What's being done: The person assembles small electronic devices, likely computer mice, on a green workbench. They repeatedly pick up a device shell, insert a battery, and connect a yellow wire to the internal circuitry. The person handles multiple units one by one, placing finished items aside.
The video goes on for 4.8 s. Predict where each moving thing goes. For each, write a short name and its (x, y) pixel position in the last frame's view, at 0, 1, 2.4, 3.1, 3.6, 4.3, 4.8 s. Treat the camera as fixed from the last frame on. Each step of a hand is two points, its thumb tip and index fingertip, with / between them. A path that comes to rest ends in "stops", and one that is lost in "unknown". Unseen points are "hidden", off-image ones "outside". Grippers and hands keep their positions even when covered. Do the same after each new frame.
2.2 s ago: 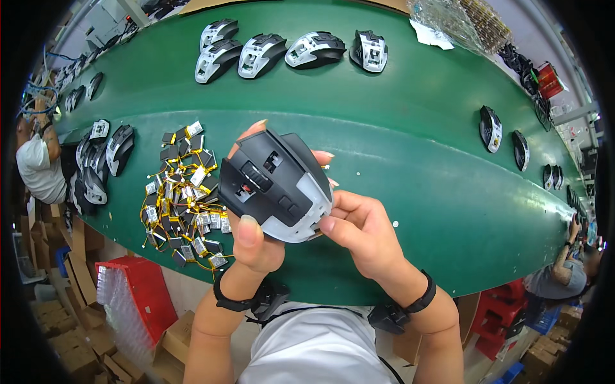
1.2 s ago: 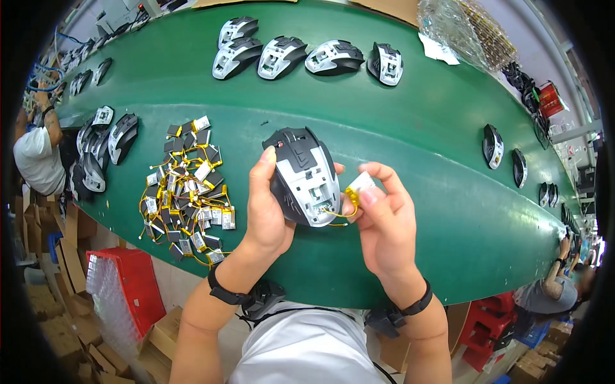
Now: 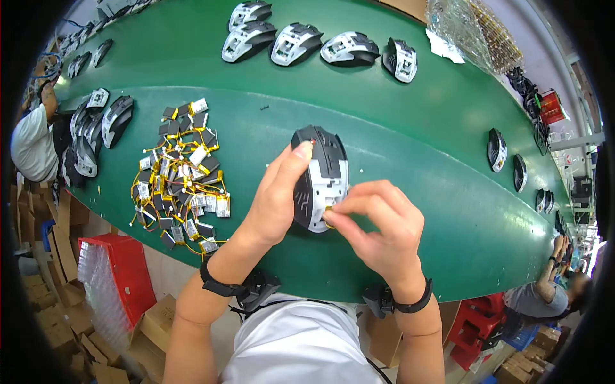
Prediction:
black and silver mouse: (319, 179) (297, 169) (460, 111) (479, 137) stops
black and silver mouse: (400, 60) (400, 60) (400, 60) (188, 95) (118, 98) (154, 115) (323, 178)
small battery with yellow wire: (330, 205) (312, 185) hidden hidden hidden hidden hidden
small battery with yellow wire: hidden hidden (290, 160) (290, 160) (290, 160) (371, 193) (373, 214)
left hand: (291, 139)/(331, 151) (261, 133)/(313, 136) (329, 171)/(339, 154) (277, 128)/(281, 115) (200, 111)/(194, 90) (167, 118)/(168, 76) (326, 172)/(326, 133)
right hand: (331, 213)/(344, 206) (324, 221)/(319, 204) (454, 113)/(476, 99) (366, 117)/(372, 94) (328, 169)/(324, 143) (373, 165)/(369, 157) (370, 171)/(366, 154)

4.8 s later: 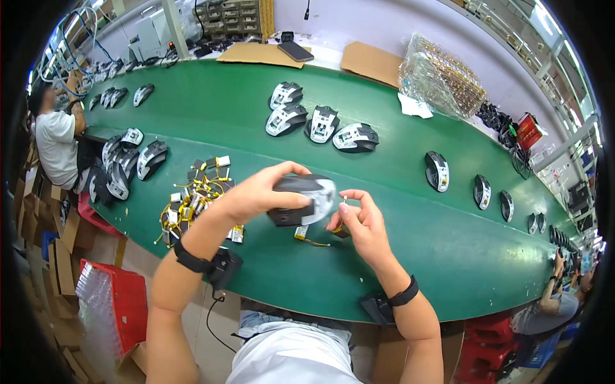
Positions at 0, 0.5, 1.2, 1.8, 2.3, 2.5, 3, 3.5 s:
black and silver mouse: (302, 200) (313, 203) (312, 200) (328, 211) (326, 214) stops
small battery with yellow wire: (340, 229) (344, 230) (349, 232) (372, 225) (368, 225) (366, 225) (361, 225) hidden
left hand: (306, 202)/(309, 180) (308, 214)/(312, 190) (309, 221)/(329, 177) (318, 236)/(333, 186) unknown
right hand: (342, 207)/(341, 197) (354, 222)/(350, 218) (351, 222)/(352, 221) (354, 222)/(360, 222) (346, 220)/(350, 223) (345, 217)/(348, 219) (346, 219)/(350, 222) (347, 215)/(347, 217)

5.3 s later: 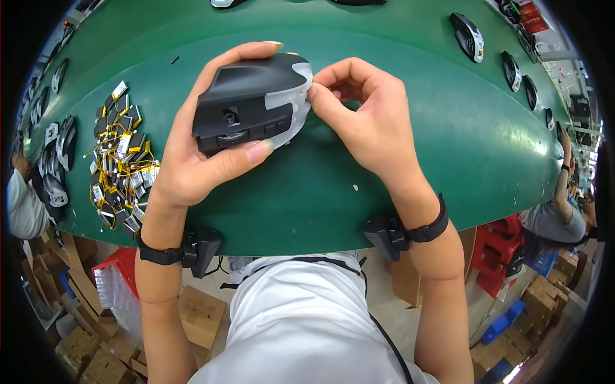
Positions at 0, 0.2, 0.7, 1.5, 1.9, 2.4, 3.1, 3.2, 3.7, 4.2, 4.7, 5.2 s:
black and silver mouse: (253, 105) (250, 100) (248, 112) (273, 93) (281, 108) (290, 123) (282, 125) (282, 123) (283, 140) (271, 120) (266, 110) (263, 105)
small battery with yellow wire: hidden hidden hidden (310, 152) (308, 114) (338, 102) (284, 147) (288, 138) (283, 162) (277, 131) (272, 112) (270, 106)
left hand: (265, 146)/(267, 48) (260, 145)/(263, 47) (258, 163)/(271, 57) (225, 75)/(234, 53) (222, 74)/(243, 59) (236, 84)/(257, 77) (229, 86)/(255, 77) (227, 83)/(254, 76) (247, 106)/(269, 80) (228, 83)/(249, 68) (212, 76)/(237, 64) (205, 75)/(234, 59)
right hand: (310, 90)/(315, 87) (309, 86)/(316, 82) (317, 95)/(313, 89) (329, 162)/(306, 113) (318, 125)/(326, 95) (331, 106)/(337, 86) (303, 157)/(295, 138) (305, 151)/(298, 131) (288, 172)/(300, 155) (299, 153)/(297, 136) (302, 145)/(281, 124) (320, 147)/(283, 114)

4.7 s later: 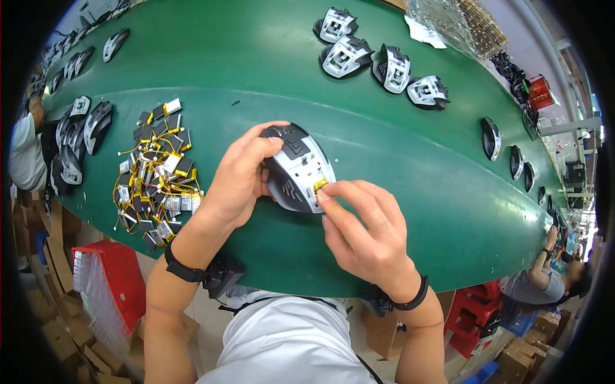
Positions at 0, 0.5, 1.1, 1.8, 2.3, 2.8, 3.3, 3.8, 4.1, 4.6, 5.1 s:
black and silver mouse: (299, 168) (298, 163) (315, 161) (492, 143) stops
black and silver mouse: (428, 92) (428, 92) (428, 92) (428, 92) (451, 101) (251, 123) (245, 121) (277, 143) (283, 157) (289, 169) (290, 173)
small battery with yellow wire: (320, 184) (319, 179) (344, 185) hidden hidden hidden hidden hidden hidden hidden hidden
small battery with yellow wire: (263, 142) (263, 142) (263, 142) (263, 142) (278, 148) (293, 153) (309, 159) hidden hidden hidden hidden
left hand: (275, 137)/(293, 128) (271, 134)/(292, 123) (294, 147)/(302, 116) (307, 173)/(317, 155) (258, 116)/(269, 105) (214, 92)/(273, 84) (218, 94)/(260, 91) (258, 126)/(297, 102) (269, 153)/(309, 107) (283, 166)/(313, 127) (279, 162)/(317, 134)
right hand: (335, 213)/(328, 198) (347, 217)/(331, 191) (313, 221)/(354, 139) (432, 92)/(456, 81) (443, 102)/(458, 92) (343, 128)/(357, 82) (325, 143)/(327, 134) (340, 148)/(340, 143) (345, 160)/(333, 171) (349, 163)/(348, 168) (348, 164)/(342, 176)

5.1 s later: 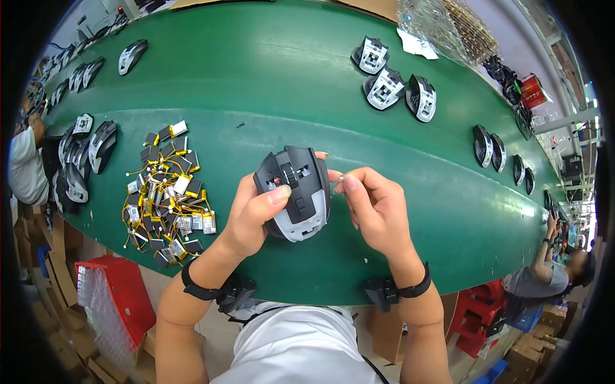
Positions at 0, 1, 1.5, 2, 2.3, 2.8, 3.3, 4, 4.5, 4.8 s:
black and silver mouse: (293, 193) (291, 193) (289, 199) (283, 193) (274, 181) (270, 195) (270, 200) (258, 169) (279, 184) (278, 181)
small battery with yellow wire: hidden hidden hidden hidden hidden (315, 247) (311, 248) (341, 205) (299, 220) (294, 221)
left hand: (285, 185)/(316, 155) (261, 140)/(314, 153) (270, 139)/(310, 162) (260, 143)/(299, 159) (242, 137)/(291, 136) (238, 204)/(283, 129) (242, 220)/(284, 135) (208, 137)/(267, 118) (242, 142)/(296, 143) (242, 140)/(294, 140)
right hand: (346, 181)/(340, 192) (317, 218)/(326, 213) (317, 221)/(322, 215) (326, 226)/(315, 219) (316, 219)/(315, 214) (307, 224)/(297, 220) (307, 228)/(295, 225) (334, 212)/(327, 189) (308, 211)/(308, 199) (306, 230)/(306, 205)

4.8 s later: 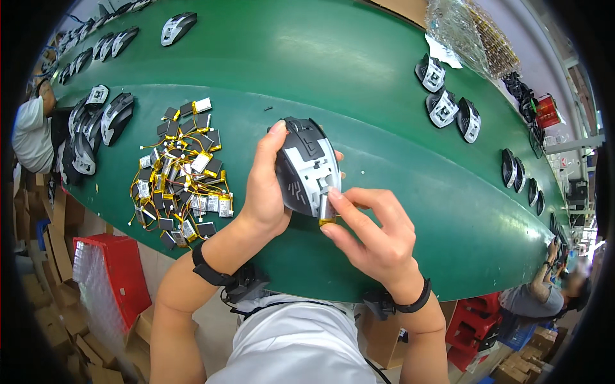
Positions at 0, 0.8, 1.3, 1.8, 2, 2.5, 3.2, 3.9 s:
black and silver mouse: (307, 168) (319, 179) (310, 173) (307, 173) (304, 170) (483, 134) (504, 164) (504, 164)
black and silver mouse: (468, 120) (468, 120) (468, 120) (468, 120) (468, 120) (480, 125) (488, 129) (297, 140)
small battery with yellow wire: (326, 209) (335, 203) (329, 198) (326, 190) (320, 188) hidden hidden hidden
left hand: (272, 123)/(324, 130) (299, 134)/(341, 147) (280, 124)/(329, 137) (276, 124)/(322, 141) (269, 120)/(323, 132) (305, 146)/(328, 129) (301, 133)/(321, 133) (312, 127)/(322, 121)
right hand: (330, 222)/(335, 195) (338, 216)/(351, 208) (332, 215)/(337, 208) (340, 224)/(331, 204) (345, 229)/(359, 200) (471, 143)/(489, 124) (489, 130)/(494, 125) (357, 204)/(362, 184)

